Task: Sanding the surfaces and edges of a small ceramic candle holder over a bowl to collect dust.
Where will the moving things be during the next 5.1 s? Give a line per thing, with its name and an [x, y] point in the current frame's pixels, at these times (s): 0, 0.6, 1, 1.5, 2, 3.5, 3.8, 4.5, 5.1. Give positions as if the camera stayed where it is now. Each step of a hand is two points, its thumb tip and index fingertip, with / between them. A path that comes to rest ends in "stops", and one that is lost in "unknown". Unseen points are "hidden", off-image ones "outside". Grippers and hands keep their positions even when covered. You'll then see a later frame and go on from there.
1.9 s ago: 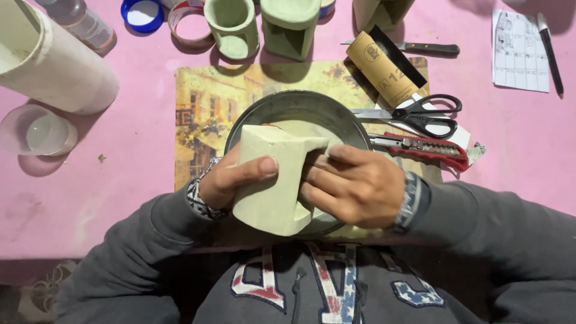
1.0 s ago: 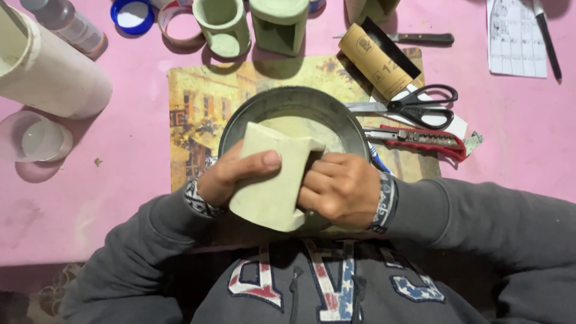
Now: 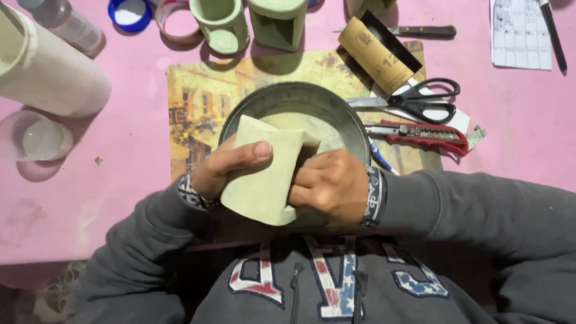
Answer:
pale cream ceramic candle holder: [265, 170] [266, 171] [267, 167] [265, 168] [271, 172] [255, 167] [258, 170] [244, 137] [279, 169]
small piece of sandpaper: hidden hidden hidden hidden hidden [336, 142] [330, 143] [292, 159] hidden
left hand: [262, 147]/[295, 137] [263, 149]/[296, 137] [267, 148]/[292, 133] [262, 150]/[290, 136] [272, 155]/[295, 137] [213, 122]/[247, 124] [214, 135]/[258, 124] [256, 186]/[225, 103] [293, 207]/[267, 140]
right hand: [308, 203]/[301, 193] [307, 200]/[299, 193] [314, 185]/[308, 178] [315, 188]/[299, 178] [315, 186]/[305, 178] [367, 147]/[347, 137] [360, 149]/[338, 135] [299, 155]/[290, 147] [291, 180]/[285, 178]

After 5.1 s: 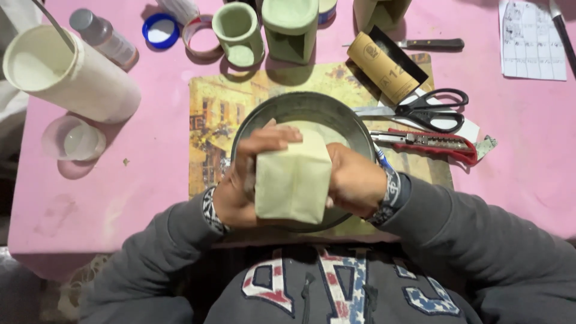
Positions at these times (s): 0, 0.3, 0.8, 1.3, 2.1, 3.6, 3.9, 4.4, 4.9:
pale cream ceramic candle holder: [292, 176] [301, 181] [296, 178] [304, 178] [265, 172] [273, 172] [278, 172] [274, 170] [266, 155]
small piece of sandpaper: hidden hidden hidden hidden [293, 173] hidden hidden hidden [339, 138]
left hand: [306, 213]/[282, 148] [305, 220]/[292, 162] [307, 217]/[285, 152] [306, 216]/[292, 166] [237, 168]/[277, 123] [268, 140]/[300, 148] [272, 142]/[296, 138] [268, 140]/[286, 132] [247, 131]/[278, 103]
right hand: [304, 186]/[298, 184] [308, 183]/[297, 176] [313, 191]/[296, 187] [311, 188]/[304, 188] [334, 185]/[300, 175] [316, 196]/[307, 188] [315, 201]/[295, 192] [326, 184]/[306, 172] [354, 142]/[343, 127]

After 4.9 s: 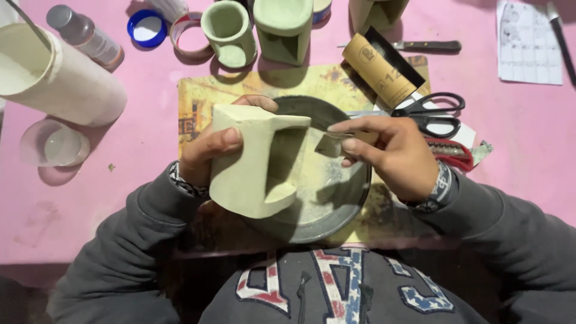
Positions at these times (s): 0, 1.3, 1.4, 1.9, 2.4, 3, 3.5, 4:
pale cream ceramic candle holder: [257, 160] [255, 159] [256, 159] [258, 154] [260, 155] [273, 162] [267, 160] [265, 164]
small piece of sandpaper: [330, 143] [324, 141] [329, 138] [332, 129] [334, 126] [315, 124] [303, 156] [298, 165]
left hand: [239, 136]/[269, 108] [227, 133]/[266, 110] [228, 135]/[266, 110] [230, 127]/[261, 108] [232, 127]/[267, 116] [241, 127]/[276, 128] [239, 123]/[274, 125] [238, 126]/[271, 123]
right hand: [345, 148]/[334, 132] [355, 145]/[348, 142] [344, 148]/[355, 137] [346, 139]/[345, 116] [340, 138]/[339, 112] [340, 144]/[326, 132] [330, 181]/[310, 174] [335, 185]/[305, 181]

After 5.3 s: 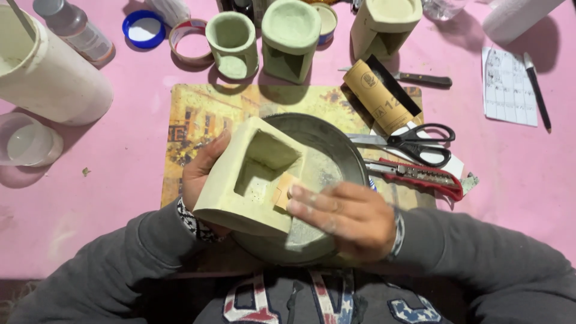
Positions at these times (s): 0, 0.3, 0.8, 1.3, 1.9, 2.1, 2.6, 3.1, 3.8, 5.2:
small piece of sandpaper: [286, 192] [286, 183] [287, 179] [292, 169] [291, 167] [296, 159] [294, 171] [299, 169] [289, 178] [319, 137]
left hand: [222, 137]/[257, 137] [223, 136]/[257, 135] [218, 135]/[254, 132] [223, 134]/[260, 132] [224, 129]/[271, 135] [218, 132]/[272, 138] [230, 141]/[267, 140] [225, 135]/[254, 135] [232, 141]/[264, 141] [219, 134]/[250, 133]
right hand: [333, 214]/[301, 200] [324, 201]/[300, 189] [313, 202]/[301, 186] [325, 191]/[302, 179] [329, 191]/[299, 177] [334, 185]/[301, 165] [322, 173]/[301, 160] [350, 169]/[319, 175] [318, 186]/[295, 175] [360, 148]/[338, 135]

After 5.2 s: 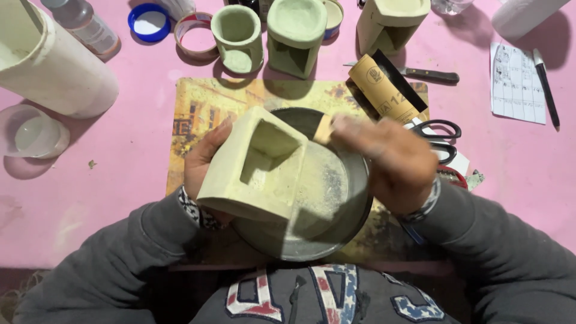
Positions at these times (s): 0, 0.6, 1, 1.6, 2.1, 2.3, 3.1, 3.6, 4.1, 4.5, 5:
pale cream ceramic candle holder: [254, 166] [256, 176] [262, 176] [260, 160] [261, 142] [261, 152] [277, 178] [277, 180] [283, 186] [279, 183] [277, 180]
small piece of sandpaper: [324, 130] [326, 156] [320, 154] [312, 152] [358, 114] [365, 115] [332, 179] [332, 185] [335, 181] [329, 184] [327, 187]
left hand: [224, 127]/[255, 126] [235, 156]/[266, 129] [261, 168]/[261, 127] [232, 126]/[264, 129] [179, 113]/[262, 107] [210, 150]/[255, 123] [277, 217]/[265, 121] [272, 214]/[268, 121] [268, 219]/[276, 124] [268, 217]/[267, 119] [267, 211]/[265, 116]
right hand: [366, 142]/[344, 127] [376, 164]/[344, 147] [343, 193]/[293, 176] [354, 162]/[322, 155] [371, 124]/[357, 103] [374, 124]/[361, 103] [334, 183]/[311, 182] [332, 189]/[307, 185] [330, 186]/[303, 176] [327, 189]/[307, 176] [322, 193]/[300, 185]

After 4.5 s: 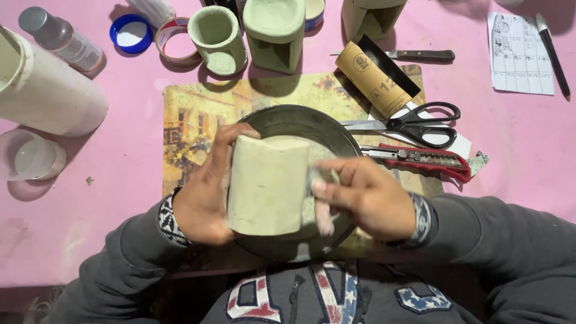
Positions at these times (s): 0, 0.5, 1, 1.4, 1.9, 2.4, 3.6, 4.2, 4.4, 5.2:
pale cream ceramic candle holder: [267, 184] [265, 182] [265, 183] [267, 186] [268, 184] [264, 174] [246, 191] [243, 177] [243, 173] [242, 152]
small piece of sandpaper: [320, 180] [319, 184] [319, 184] [320, 175] [321, 171] [317, 180] [334, 124] [327, 120] [327, 123] [315, 145]
left hand: [262, 219]/[247, 123] [260, 213]/[245, 120] [259, 218]/[249, 124] [260, 223]/[249, 126] [263, 221]/[254, 128] [264, 208]/[244, 121] [186, 153]/[277, 143] [190, 127]/[268, 137] [186, 112]/[267, 138] [165, 132]/[240, 120]
right hand: [318, 186]/[298, 175] [313, 191]/[292, 184] [314, 191]/[296, 183] [315, 181]/[296, 173] [315, 174]/[295, 172] [318, 184]/[298, 176] [353, 144]/[331, 111] [341, 136]/[325, 112] [342, 136]/[330, 116] [324, 153]/[305, 133]

